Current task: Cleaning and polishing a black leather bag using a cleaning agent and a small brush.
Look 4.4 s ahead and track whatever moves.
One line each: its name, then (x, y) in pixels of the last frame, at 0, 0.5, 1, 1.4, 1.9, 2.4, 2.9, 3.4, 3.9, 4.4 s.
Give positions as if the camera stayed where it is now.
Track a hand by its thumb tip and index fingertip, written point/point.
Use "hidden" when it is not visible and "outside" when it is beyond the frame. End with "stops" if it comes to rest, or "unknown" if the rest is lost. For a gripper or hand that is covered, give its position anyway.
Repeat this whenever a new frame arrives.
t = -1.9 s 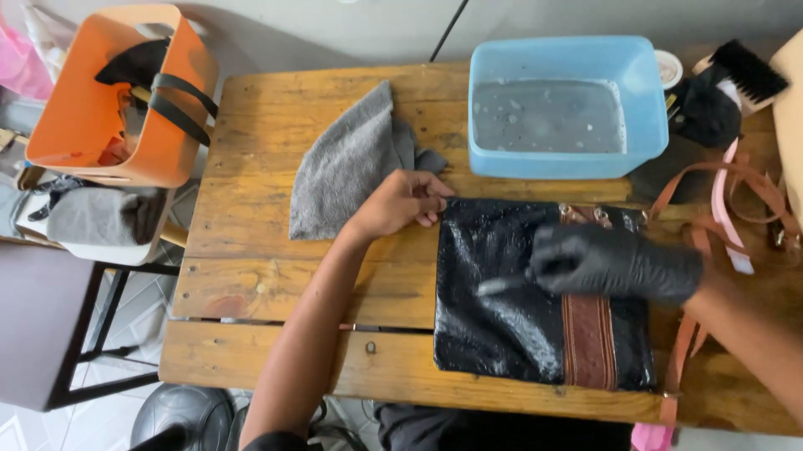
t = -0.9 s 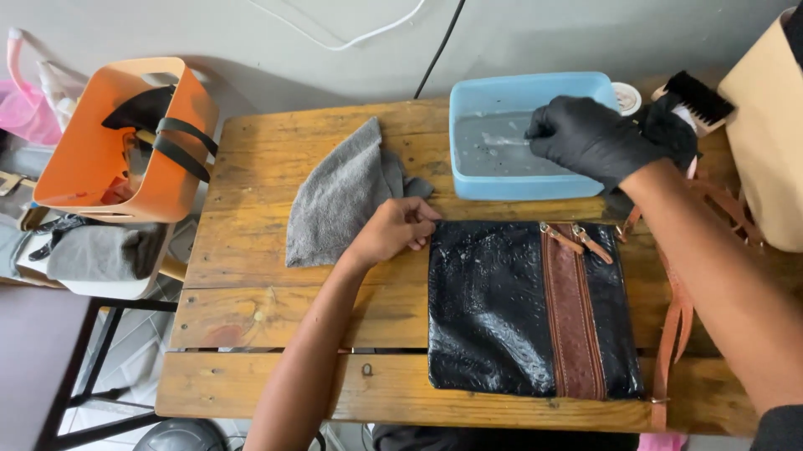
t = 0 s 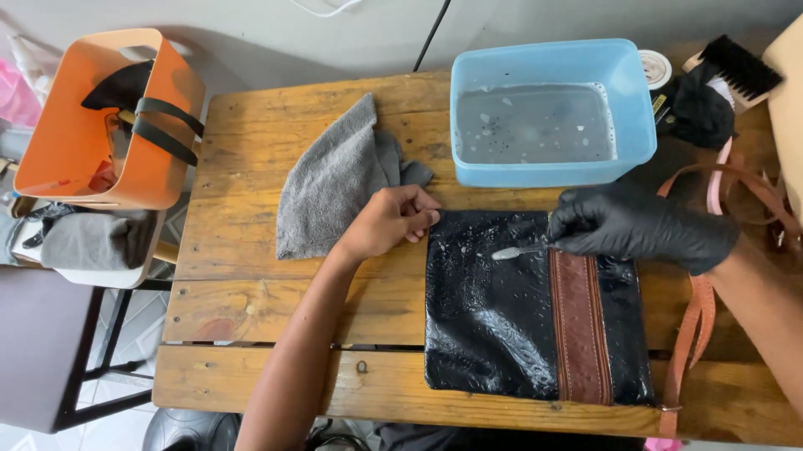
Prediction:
small clear toothbrush: (532, 249) (530, 224) (496, 225) (482, 250) (455, 240) (488, 242) (525, 239) (541, 234) (546, 233) (534, 245)
left hand: (437, 218)/(433, 216) (437, 216)/(433, 216) (429, 220)/(434, 212) (430, 220)/(436, 210) (427, 220)/(431, 198) stops
right hand: (558, 249)/(556, 247) (553, 233)/(545, 223) (517, 261)/(501, 223) (492, 278)/(491, 242) (457, 256)/(458, 239) (503, 277)/(499, 251) (524, 255)/(519, 231) (545, 251)/(547, 240) (547, 253)/(555, 246) (540, 271)/(547, 267)

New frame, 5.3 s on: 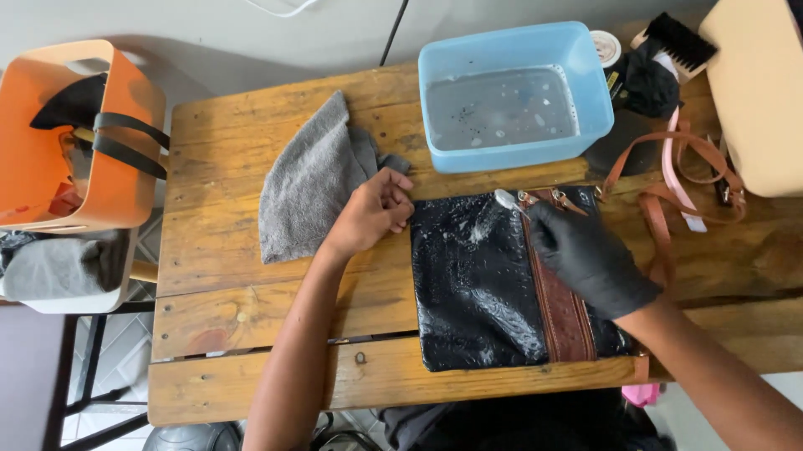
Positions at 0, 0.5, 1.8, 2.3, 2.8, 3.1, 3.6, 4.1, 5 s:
small clear toothbrush: (522, 212) (521, 212) (517, 217) (503, 240) (499, 259) (521, 234) (527, 240) (529, 238) (468, 247)
right hand: (533, 232)/(527, 230) (535, 232)/(532, 227) (528, 245)/(527, 237) (521, 263)/(492, 231) (518, 282)/(495, 255) (541, 255)/(511, 225) (549, 264)/(526, 241) (548, 262)/(526, 241) (484, 279)/(463, 251)

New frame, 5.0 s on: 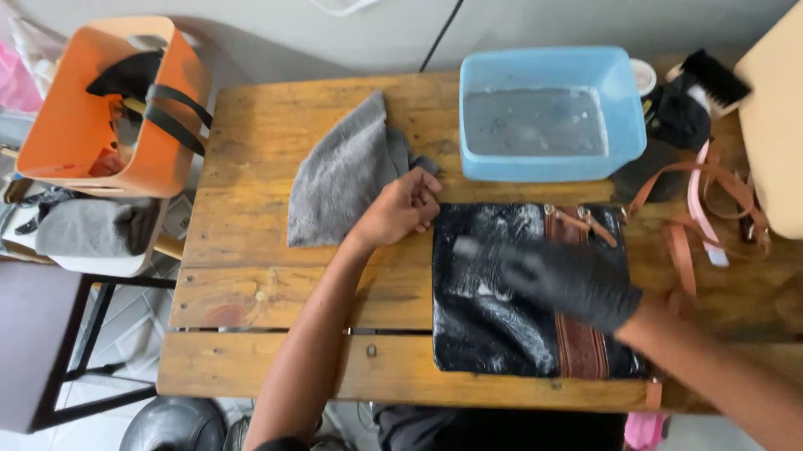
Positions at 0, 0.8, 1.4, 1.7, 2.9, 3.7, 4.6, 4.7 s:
small clear toothbrush: (491, 253) (470, 282) (539, 263) (538, 242) (572, 114) (552, 289) (540, 232) (543, 294)
black leather bag with brown stripe and strap: (536, 292) (534, 293) (531, 295) (530, 293) (524, 290) stops
right hand: (504, 286)/(484, 257) (492, 292)/(471, 273) (564, 266)/(570, 270) (559, 265)/(563, 268) (603, 113)/(598, 108) (578, 280)/(566, 291) (566, 242)/(556, 243) (563, 291)/(561, 301)

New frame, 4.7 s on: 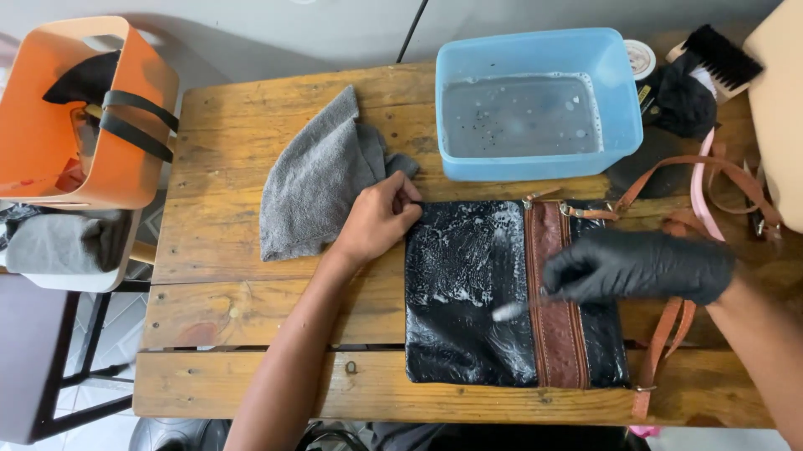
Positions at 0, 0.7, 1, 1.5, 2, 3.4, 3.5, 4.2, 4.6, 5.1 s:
small clear toothbrush: (533, 303) (518, 256) (528, 239) (468, 221) (454, 199) (495, 249) (504, 222) (520, 227) (530, 237) (532, 214)
black leather bag with brown stripe and strap: (513, 294) (515, 297) (519, 275) (526, 274) stops
left hand: (413, 211)/(413, 206) (471, 276)/(456, 264) (597, 450)/(643, 385) (609, 423)/(648, 374) (606, 402)/(642, 371) (605, 402)/(635, 364) (606, 394)/(636, 365) (585, 441)/(593, 380) (435, 190)/(430, 188) (460, 83)/(425, 105)
right hand: (554, 300)/(553, 310) (539, 256)/(525, 244) (551, 241)/(546, 244) (494, 231)/(480, 217) (478, 210)/(458, 197) (524, 260)/(518, 260) (527, 232)/(519, 225) (542, 230)/(540, 235) (557, 237)/(550, 232) (545, 221)/(548, 195)

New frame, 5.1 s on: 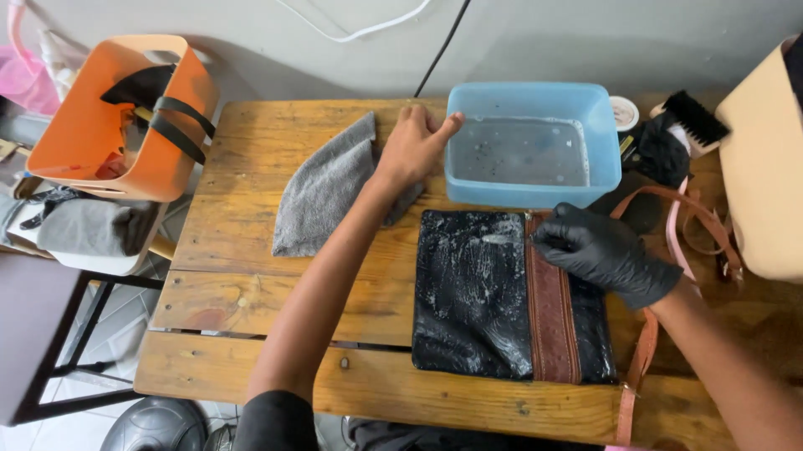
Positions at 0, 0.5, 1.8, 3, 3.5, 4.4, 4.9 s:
small clear toothbrush: (519, 238) (519, 235) (521, 237) (524, 231) (522, 235) (508, 217) (539, 231)
light blue plastic tub: (532, 145) (502, 137) (499, 123) stops
left hand: (463, 118)/(433, 134) (430, 104)/(415, 114) (435, 216)/(433, 210) (433, 210)/(435, 201) (434, 207)/(437, 199) (431, 208)/(436, 200) (427, 208)/(434, 203)
right hand: (531, 245)/(535, 223) (529, 249)/(527, 218) (536, 240)/(534, 231) (540, 235)/(540, 225) (545, 238)/(543, 230) (522, 227)/(521, 210) (556, 232)/(554, 231)

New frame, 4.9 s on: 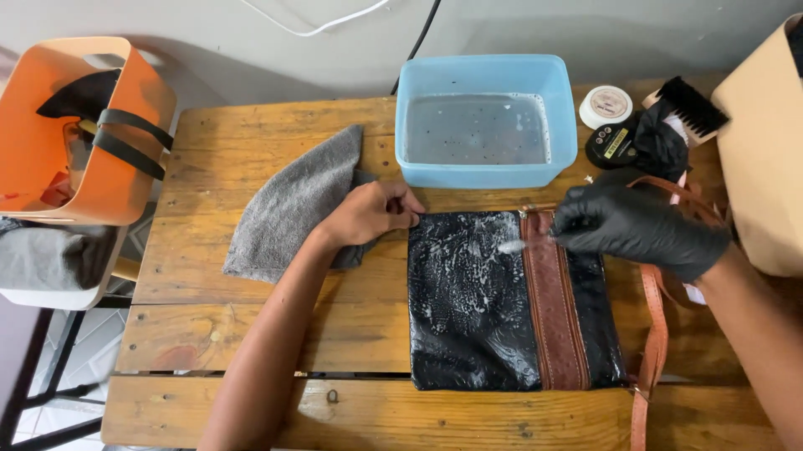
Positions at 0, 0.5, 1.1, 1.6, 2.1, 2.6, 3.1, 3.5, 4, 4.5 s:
small clear toothbrush: (536, 242) (533, 230) (527, 218) (517, 240) (518, 267) (507, 238) (484, 242) (485, 255) stops
gray microfiber cloth: (296, 207) (296, 207) (296, 207) (296, 207) (296, 207) (296, 207) (296, 207) (296, 207) (281, 223) (334, 215)
left hand: (414, 221)/(421, 214) (415, 223)/(421, 217) (415, 222)/(421, 215) (419, 223)/(421, 213) (420, 222)/(422, 213) (415, 223)/(421, 216) (420, 222)/(420, 213) (367, 191)/(360, 185) (316, 211)/(297, 196) (324, 198)/(343, 172)
right hand: (555, 243)/(552, 242) (550, 238)/(550, 234) (545, 222)/(543, 217) (532, 246)/(524, 230) (527, 265)/(513, 245) (524, 244)/(519, 233) (503, 252)/(502, 242) (507, 254)/(500, 240) (500, 256)/(497, 237) (499, 256)/(491, 231)

